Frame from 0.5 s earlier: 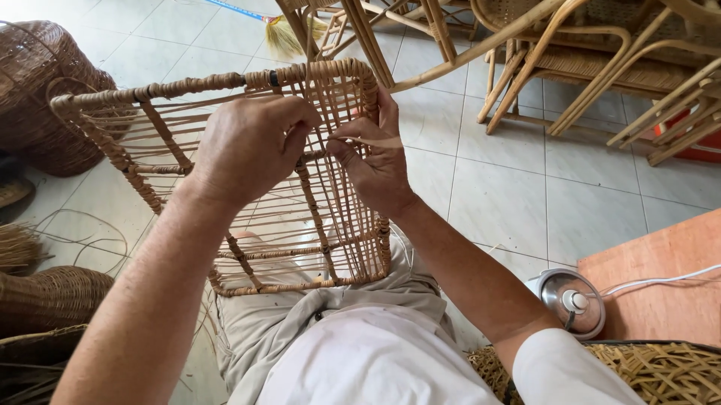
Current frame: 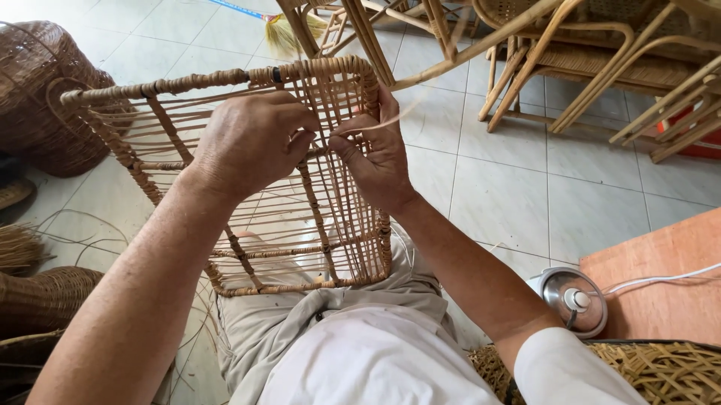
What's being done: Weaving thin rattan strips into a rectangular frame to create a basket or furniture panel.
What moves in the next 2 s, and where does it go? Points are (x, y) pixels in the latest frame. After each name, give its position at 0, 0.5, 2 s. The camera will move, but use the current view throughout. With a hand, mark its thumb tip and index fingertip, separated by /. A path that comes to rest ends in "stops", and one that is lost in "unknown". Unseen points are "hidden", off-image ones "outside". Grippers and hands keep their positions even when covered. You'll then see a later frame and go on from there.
thin pale rattan strip: (377, 126) (389, 118) (412, 140)
left hand: (303, 133)/(302, 126) (295, 103)/(294, 102) (315, 126)/(309, 134)

